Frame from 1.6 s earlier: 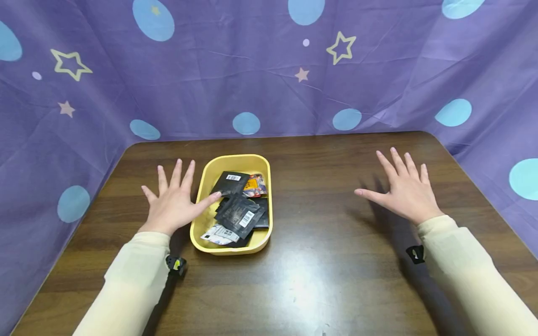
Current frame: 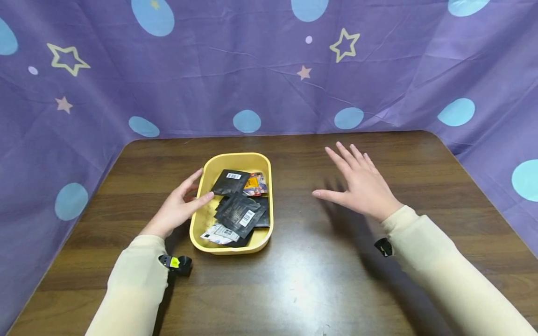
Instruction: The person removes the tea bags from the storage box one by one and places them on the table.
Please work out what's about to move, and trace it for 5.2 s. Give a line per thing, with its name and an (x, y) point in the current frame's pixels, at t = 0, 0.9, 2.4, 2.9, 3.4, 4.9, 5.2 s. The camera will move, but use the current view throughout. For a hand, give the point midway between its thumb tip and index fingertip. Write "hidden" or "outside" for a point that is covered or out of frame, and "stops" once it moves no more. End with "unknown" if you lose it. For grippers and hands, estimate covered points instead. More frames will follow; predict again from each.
black tea bag with barcode: (240, 215) (240, 215) (234, 215) (236, 208) (271, 174) (301, 187) (298, 193)

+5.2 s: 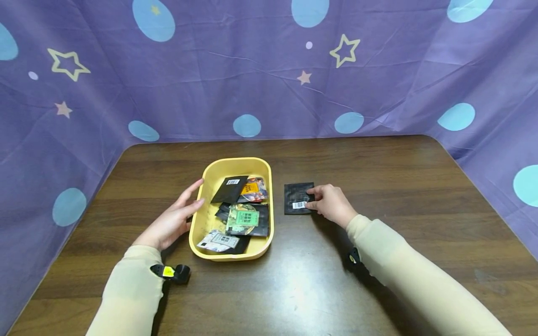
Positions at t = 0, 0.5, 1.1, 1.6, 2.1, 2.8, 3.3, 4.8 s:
green-label tea bag: (247, 220) (247, 220) (247, 220) (247, 220) (247, 220) (247, 220) (239, 219) (236, 217)
right hand: (300, 199) (300, 201) (300, 200) (288, 192) (261, 202) (239, 229) (242, 230) (237, 220)

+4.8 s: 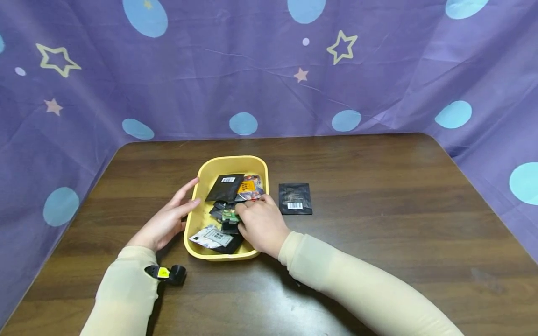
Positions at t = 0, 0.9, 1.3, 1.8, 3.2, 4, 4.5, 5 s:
green-label tea bag: (231, 217) (229, 219) (232, 214) (280, 196) (318, 194) (317, 198) (316, 198) (324, 199)
right hand: (233, 220) (231, 217) (235, 210) (282, 195) (316, 199) (315, 207) (314, 206) (285, 199)

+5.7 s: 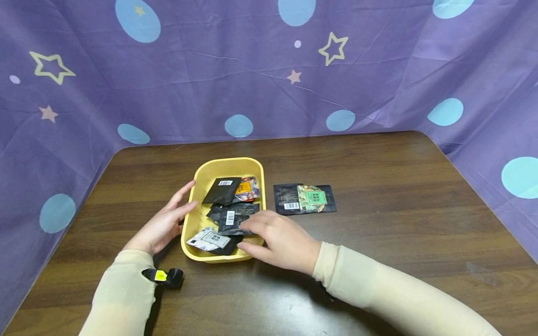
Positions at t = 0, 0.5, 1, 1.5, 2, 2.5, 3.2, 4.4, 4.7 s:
white-label black tea bag: (213, 242) (213, 242) (213, 242) (209, 244) (212, 252) (210, 251) (230, 225) (328, 178) (338, 183)
right hand: (233, 237) (213, 244) (209, 256) (205, 255) (208, 259) (208, 255) (232, 223) (328, 175) (336, 178)

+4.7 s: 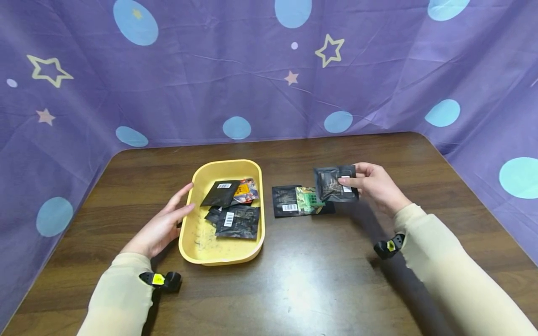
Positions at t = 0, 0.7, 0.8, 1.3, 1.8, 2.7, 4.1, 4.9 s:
white-label black tea bag: (336, 184) (337, 195) (337, 196) (336, 198) (336, 199) (334, 199) hidden (336, 199)
right hand: (334, 179) (337, 191) (336, 191) (337, 194) (337, 195) (336, 188) (288, 184) (250, 201)

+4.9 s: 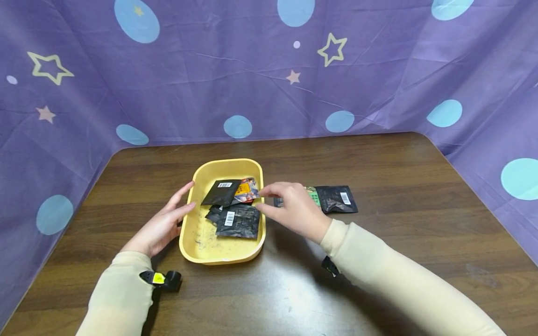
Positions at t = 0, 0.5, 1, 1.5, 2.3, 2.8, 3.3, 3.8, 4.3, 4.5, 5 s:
red-label black tea bag: (238, 221) (238, 221) (233, 221) (231, 221) (231, 218) (229, 221) (228, 222) (232, 219) (252, 200) (256, 198) (274, 195)
right hand: (251, 200) (237, 216) (235, 231) (233, 230) (239, 226) (239, 226) (230, 226) (228, 214) (250, 197) (256, 194) (272, 186)

